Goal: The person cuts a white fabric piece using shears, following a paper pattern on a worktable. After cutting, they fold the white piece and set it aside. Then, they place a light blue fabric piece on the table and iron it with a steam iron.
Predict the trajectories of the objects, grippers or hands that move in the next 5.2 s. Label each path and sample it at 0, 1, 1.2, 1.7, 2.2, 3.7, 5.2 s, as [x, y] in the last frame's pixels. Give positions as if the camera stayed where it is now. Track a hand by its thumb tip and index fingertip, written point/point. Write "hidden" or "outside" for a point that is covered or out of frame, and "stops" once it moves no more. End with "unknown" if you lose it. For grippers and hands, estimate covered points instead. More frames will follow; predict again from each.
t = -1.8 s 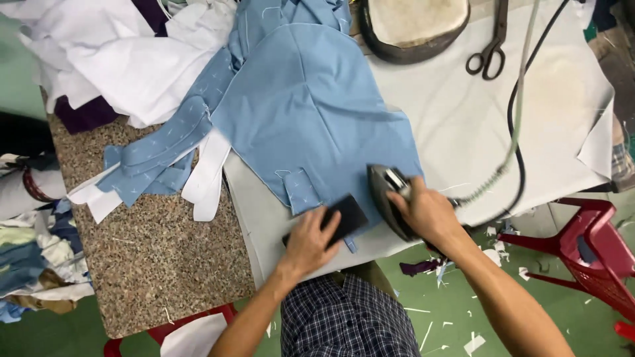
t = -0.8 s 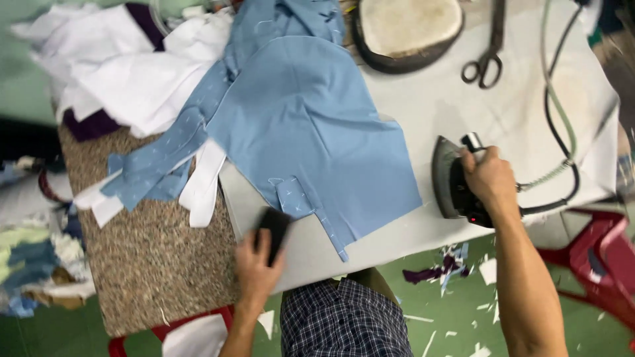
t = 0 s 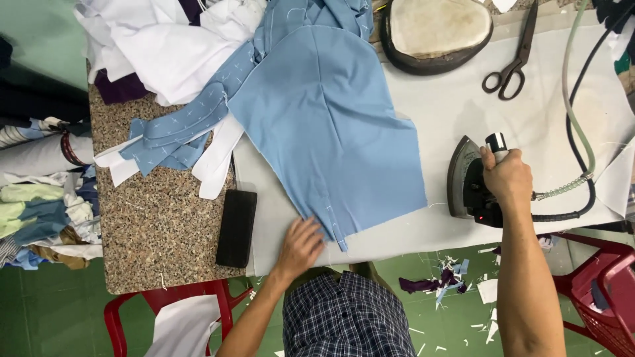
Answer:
steam iron: [476, 182] [475, 181] [476, 181] [455, 186] [321, 211] [329, 217] [286, 154]
left hand: [325, 242]/[322, 235] [336, 241]/[331, 238] [343, 265]/[333, 260] [336, 276]/[342, 244] [296, 161]/[306, 138] [302, 248]/[303, 226] [348, 257]/[336, 226]
right hand: [486, 146]/[505, 164] [484, 145]/[503, 162] [486, 150]/[499, 163] [456, 168]/[476, 153] [305, 198]/[328, 199] [314, 196]/[330, 202] [266, 142]/[288, 138]

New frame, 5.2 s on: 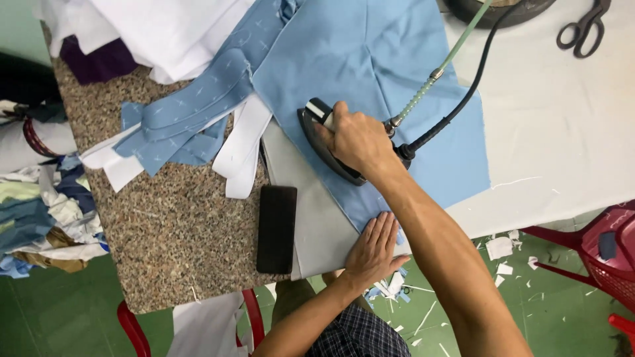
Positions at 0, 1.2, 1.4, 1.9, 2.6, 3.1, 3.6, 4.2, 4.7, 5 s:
steam iron: [342, 145] [351, 199] [357, 204] [360, 210] [379, 237] [387, 250] [422, 282] [470, 203] [430, 185] [437, 199]
black rectangular pressing block: [277, 229] [270, 233] [271, 232] [267, 217] [343, 131] [345, 131] [358, 159] [365, 112] [364, 100] [365, 101]
left hand: [413, 256]/[396, 222] [287, 242]/[263, 222] [288, 241]/[263, 222] [286, 228]/[265, 203] [351, 150]/[354, 125] [348, 143]/[355, 126] [363, 181]/[372, 152] [375, 128]/[375, 102] [370, 107]/[369, 90] [372, 107]/[370, 90]
right hand: [317, 131]/[342, 123] [326, 192]/[346, 183] [329, 199]/[350, 189] [330, 205]/[353, 196] [355, 236]/[376, 233] [364, 251]/[384, 247] [403, 281]/[423, 275] [451, 200]/[464, 185] [407, 168]/[426, 173] [416, 186]/[432, 191]

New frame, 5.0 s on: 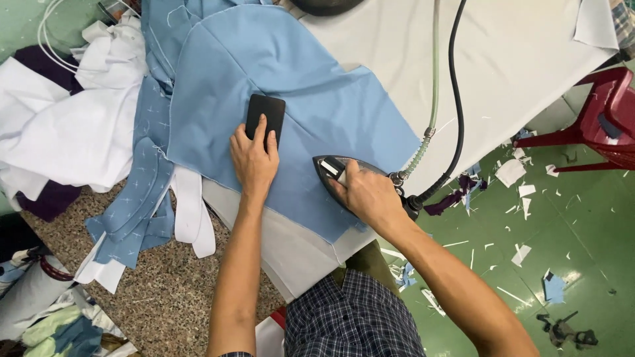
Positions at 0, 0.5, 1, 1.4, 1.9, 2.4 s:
steam iron: [357, 185] [366, 193] [419, 179] [578, 74] outside outside
black rectangular pressing block: [263, 130] [264, 130] [295, 144] [449, 68] outside outside
left hand: [272, 132]/[264, 118] [272, 132]/[258, 117] [310, 160]/[297, 132] [460, 91]/[454, 63] outside [353, 162]/[333, 162]
right hand: [332, 183]/[352, 179] [341, 192]/[362, 187] [400, 173]/[417, 167] [569, 56]/[584, 57] outside outside

